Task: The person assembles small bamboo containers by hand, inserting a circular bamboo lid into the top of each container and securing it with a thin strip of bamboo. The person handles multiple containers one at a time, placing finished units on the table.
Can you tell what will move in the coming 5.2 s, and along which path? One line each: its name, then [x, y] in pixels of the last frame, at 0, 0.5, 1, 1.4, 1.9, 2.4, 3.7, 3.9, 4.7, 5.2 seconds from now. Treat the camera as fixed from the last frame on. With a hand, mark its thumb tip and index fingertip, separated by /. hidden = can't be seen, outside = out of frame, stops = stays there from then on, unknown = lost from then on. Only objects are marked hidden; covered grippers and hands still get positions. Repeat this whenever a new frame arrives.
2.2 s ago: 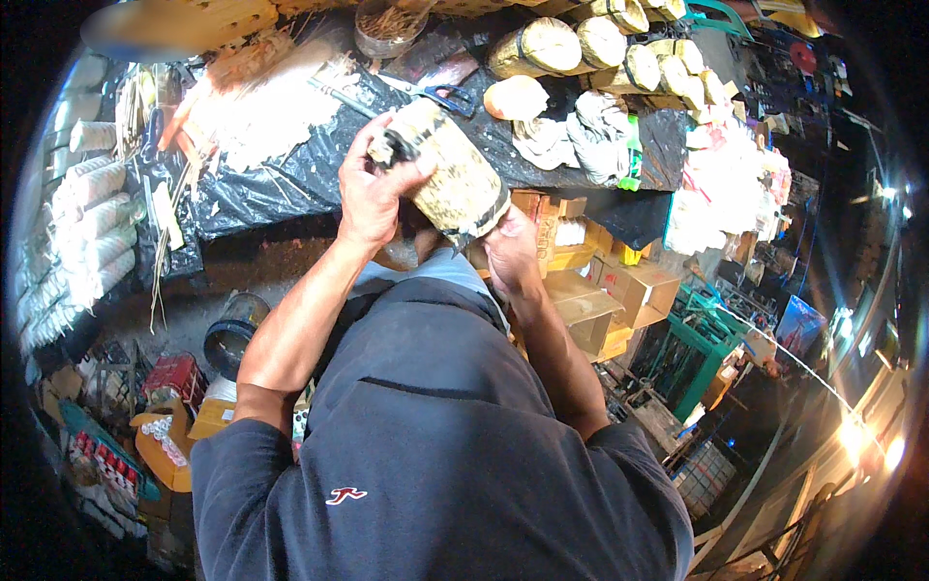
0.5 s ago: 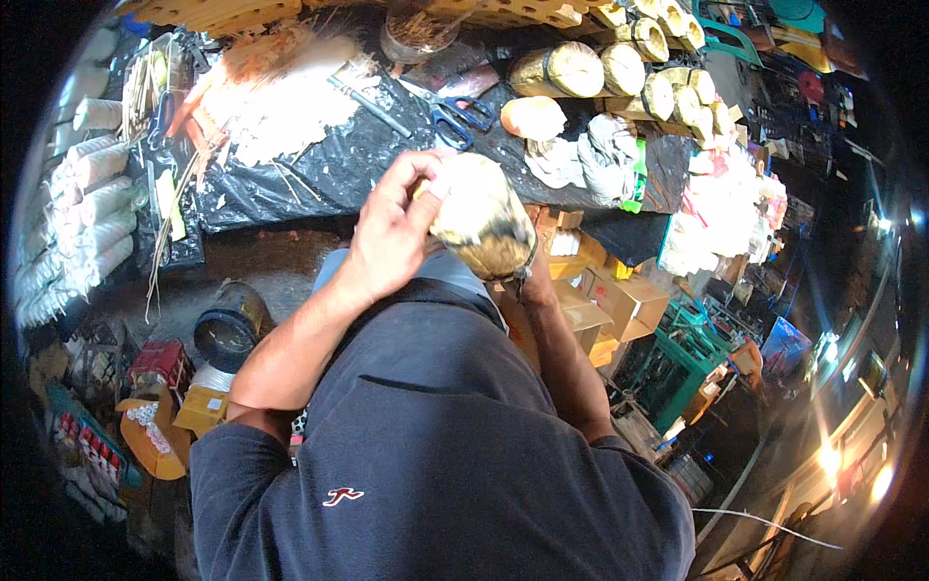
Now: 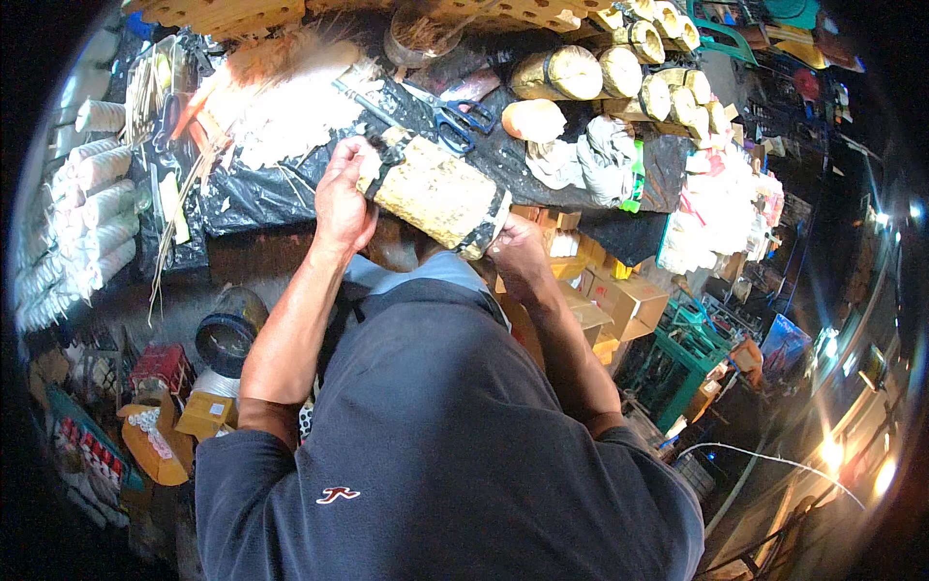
pale cylindrical bamboo container with black bands: [436, 193] [428, 190] [434, 193] [432, 197] [428, 197] [414, 194] [335, 202] [321, 195] [328, 196] [336, 207]
left hand: [363, 149]/[370, 146] [347, 148]/[355, 145] [357, 165]/[361, 162] [373, 176]/[369, 166] [364, 182]/[366, 164] [383, 204]/[351, 146] [268, 183]/[318, 145] [262, 191]/[311, 157] [276, 183]/[323, 152] [281, 175]/[329, 143]
right hand: [471, 231]/[461, 218] [494, 216]/[482, 177] [522, 203]/[464, 158] [515, 193]/[460, 162] [514, 191]/[454, 166] [494, 189]/[447, 166] [383, 276]/[391, 255] [378, 273]/[390, 248] [367, 270]/[388, 244] [377, 283]/[392, 260]

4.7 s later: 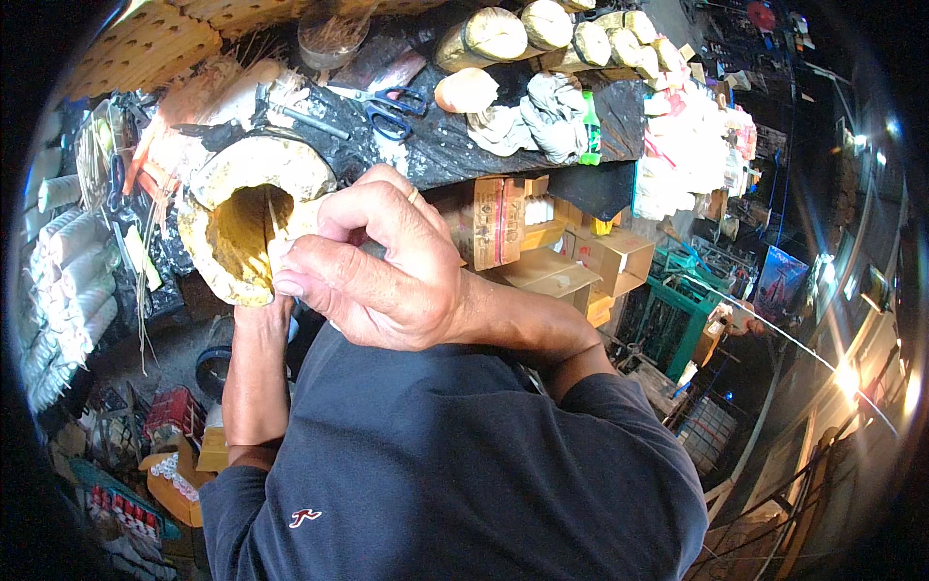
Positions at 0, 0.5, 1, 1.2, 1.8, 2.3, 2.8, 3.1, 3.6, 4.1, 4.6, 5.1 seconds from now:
pale cylindrical bamboo container with black bands: [257, 216] [265, 225] [278, 232] [298, 216] [335, 184] [325, 175] [319, 186] [320, 187] [323, 185] [325, 187] [323, 189] [321, 194]
left hand: [218, 215]/[257, 173] [220, 206]/[258, 164] [225, 213]/[259, 174] [213, 187]/[260, 157] [364, 213]/[335, 163] [345, 208]/[339, 166] [319, 212]/[295, 154] [305, 194]/[309, 148] [327, 199]/[313, 143] [337, 217]/[320, 144] [356, 228]/[307, 138] [350, 216]/[315, 145]
right hand: [289, 281]/[295, 252] [303, 291]/[303, 267] [313, 295]/[319, 267] [349, 263]/[359, 240] [363, 231]/[374, 159] [350, 204]/[347, 189] [354, 202]/[350, 190] [354, 200]/[350, 187] [354, 196]/[350, 185] [357, 197]/[352, 186] [357, 197]/[349, 184] [341, 196]/[333, 175]

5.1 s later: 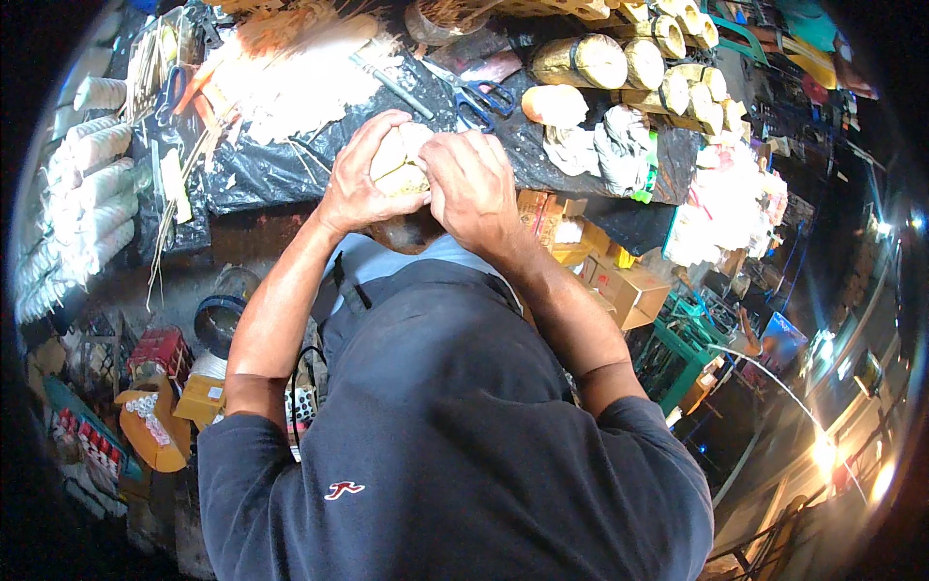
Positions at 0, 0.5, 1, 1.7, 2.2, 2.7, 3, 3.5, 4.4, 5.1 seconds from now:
pale cylindrical bamboo container with black bands: [402, 167] [400, 161] [410, 161] [404, 161] [398, 159] [402, 160] [395, 161] [388, 133] [355, 109] [343, 113]
left hand: [422, 197]/[405, 116] [403, 154]/[407, 123] [403, 152]/[411, 133] [391, 148]/[404, 131] [384, 144]/[398, 117] [387, 150]/[396, 127] [394, 226]/[406, 134] [322, 88]/[362, 71] [280, 103]/[337, 74] [387, 154]/[372, 111]
right hand: [426, 175]/[425, 151] [411, 130]/[408, 115] [424, 184]/[440, 154] [436, 210]/[448, 189] [466, 165]/[482, 135] [402, 208]/[443, 148] [397, 200]/[428, 138] [483, 128]/[483, 104] [422, 161]/[444, 134] [411, 167]/[435, 140]

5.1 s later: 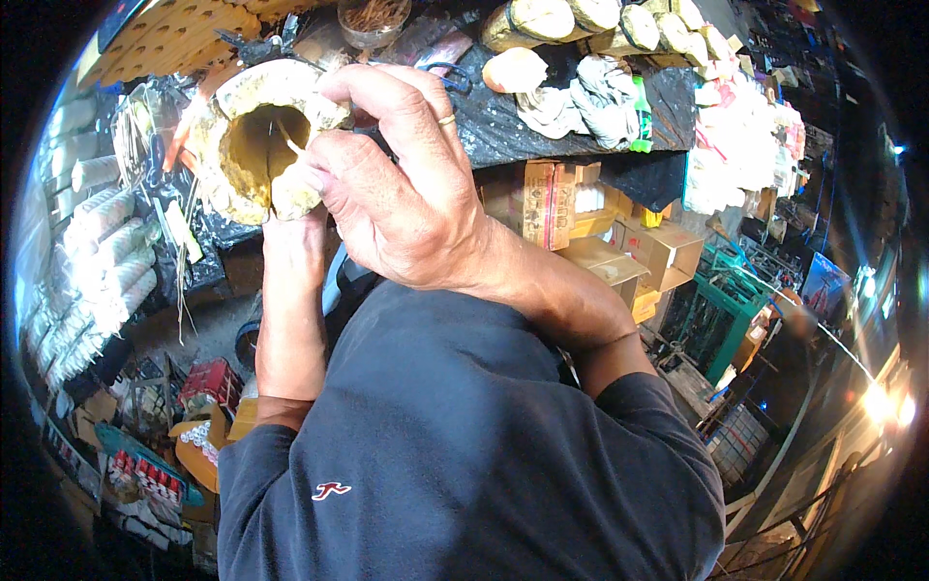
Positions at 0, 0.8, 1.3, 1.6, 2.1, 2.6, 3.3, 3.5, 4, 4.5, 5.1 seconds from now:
pale cylindrical bamboo container with black bands: [273, 142] [307, 129] [329, 130] [346, 145] [353, 162] [348, 149] [353, 162] [347, 165] [333, 168] [317, 162] [353, 165]
left hand: [338, 163]/[319, 127] [296, 115]/[313, 81] [287, 117]/[323, 86] [283, 134]/[322, 100] [295, 121]/[342, 97] [378, 180]/[332, 121] [382, 183]/[336, 129] [381, 188]/[332, 134] [258, 148]/[294, 123] [248, 152]/[279, 121] [372, 181]/[319, 142]
right hand: [317, 174]/[317, 146] [389, 139]/[331, 56] [323, 44]/[296, 73] [349, 63]/[325, 85] [359, 78]/[341, 72] [372, 193]/[356, 90] [364, 193]/[350, 138] [362, 200]/[344, 132] [398, 174]/[397, 145] [376, 168]/[381, 164] [383, 200]/[375, 184]

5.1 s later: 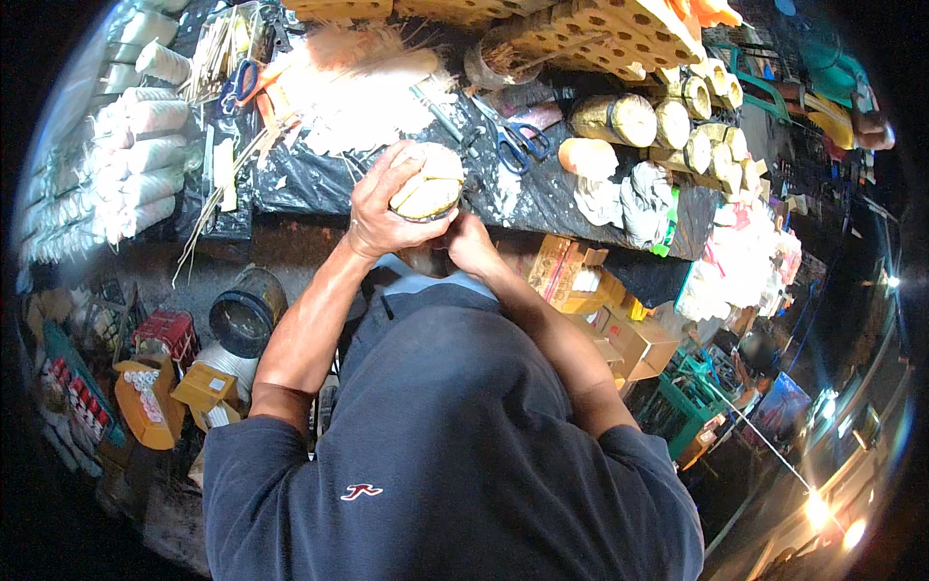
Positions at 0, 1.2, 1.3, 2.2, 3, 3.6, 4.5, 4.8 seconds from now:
pale cylindrical bamboo container with black bands: [425, 186] [431, 207] stops
left hand: [446, 210]/[422, 155] [419, 228]/[436, 190] [417, 219]/[435, 188] [424, 198]/[433, 182] [409, 183]/[422, 161] [412, 182]/[425, 161] [416, 179]/[430, 160] [418, 176]/[429, 159]
right hand: [432, 228]/[428, 210] [434, 245]/[453, 197] [434, 244]/[452, 197] [428, 244]/[454, 170] [492, 215]/[524, 179] [492, 220]/[509, 188] [428, 240]/[445, 195] [426, 242]/[434, 205]

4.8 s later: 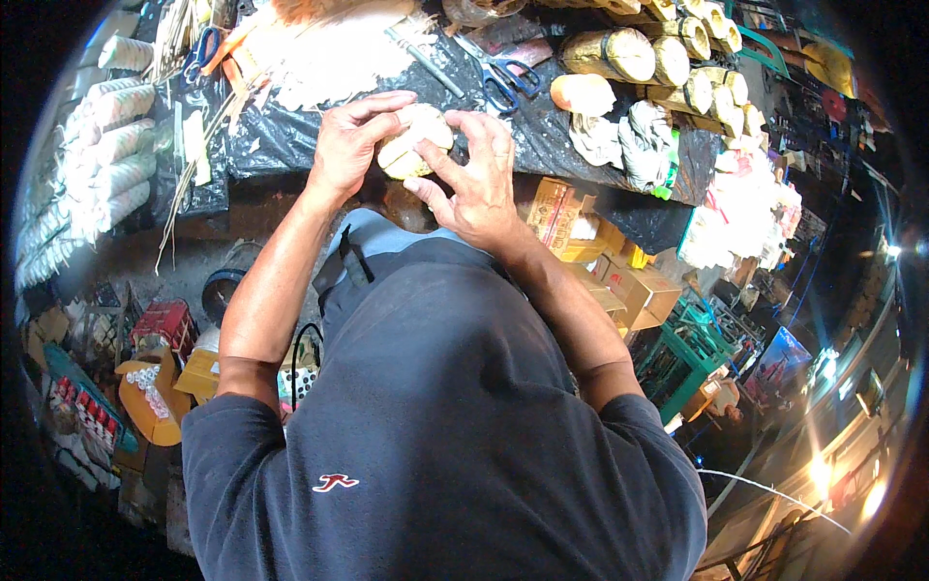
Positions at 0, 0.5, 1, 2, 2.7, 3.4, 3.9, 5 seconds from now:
left hand: [399, 118]/[410, 100] [395, 119]/[411, 98] [399, 116]/[410, 100] [386, 111]/[403, 100] [395, 127]/[402, 99] [400, 126]/[406, 100] [391, 113]/[403, 101] [364, 123]/[398, 98]
right hand: [413, 187]/[418, 145] [410, 202]/[411, 160] [404, 197]/[405, 153] [397, 191]/[414, 132] [476, 153]/[499, 119] [475, 148]/[497, 116] [488, 165]/[496, 131] [406, 201]/[407, 156]

